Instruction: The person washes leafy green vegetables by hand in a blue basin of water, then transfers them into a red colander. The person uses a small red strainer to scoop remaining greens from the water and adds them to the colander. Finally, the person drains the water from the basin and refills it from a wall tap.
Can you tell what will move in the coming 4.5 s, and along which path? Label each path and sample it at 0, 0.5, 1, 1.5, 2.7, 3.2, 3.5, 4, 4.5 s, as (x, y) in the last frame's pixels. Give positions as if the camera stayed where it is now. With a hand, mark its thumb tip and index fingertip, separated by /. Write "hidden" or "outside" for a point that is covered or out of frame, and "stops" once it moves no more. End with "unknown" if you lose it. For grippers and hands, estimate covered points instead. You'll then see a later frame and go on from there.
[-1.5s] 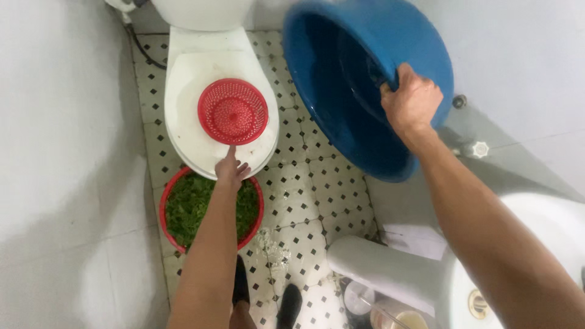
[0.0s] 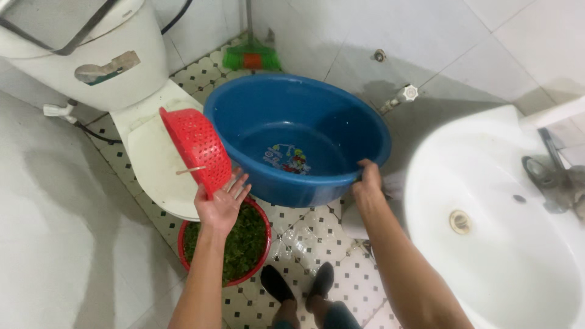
large blue plastic basin: (297, 139) (309, 146) (298, 150) (298, 150) (306, 152) (307, 166) (307, 160) (283, 162) (283, 162)
small red plastic strainer: (197, 151) (264, 124) (255, 133) (244, 132) (238, 129) (246, 159) (262, 153) (269, 127) (273, 137)
white tap knob: (409, 92) (409, 92) (409, 92) (392, 92) (386, 86) (386, 86) (386, 86) (386, 86) (376, 94)
left hand: (201, 180)/(227, 166) (256, 147)/(260, 143) (254, 154)/(259, 154) (250, 154)/(263, 152) (235, 155)/(238, 148) (231, 178)/(238, 175) (246, 172)/(251, 172) (258, 147)/(263, 144) (260, 156)/(266, 153)
right hand: (358, 160)/(358, 156) (345, 176)/(345, 174) (355, 137)/(368, 147) (379, 80)/(386, 93) (331, 151)/(342, 155) (333, 156)/(347, 157) (346, 179)/(352, 179) (337, 151)/(348, 159) (375, 98)/(380, 103)

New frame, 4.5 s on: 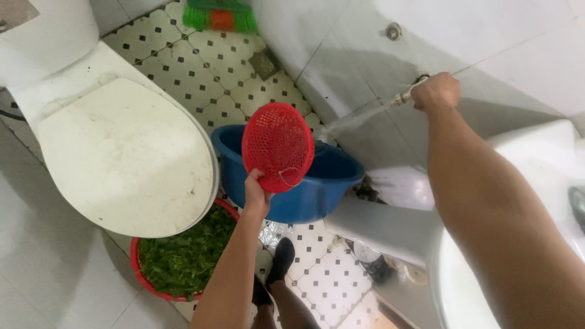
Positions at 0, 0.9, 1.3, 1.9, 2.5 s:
large blue plastic basin: (291, 175) (282, 181) (301, 164) (321, 115) (207, 32)
small red plastic strainer: (278, 147) (340, 150) (271, 165) outside outside
white tap knob: (428, 90) (436, 124) stops
left hand: (260, 171)/(267, 164) (301, 167)/(310, 168) (220, 197)/(229, 189) outside outside
right hand: (417, 89)/(423, 95) (316, 198)/(324, 179) (359, 179)/(350, 181) (450, 192)/(396, 164) (415, 123)/(346, 101)

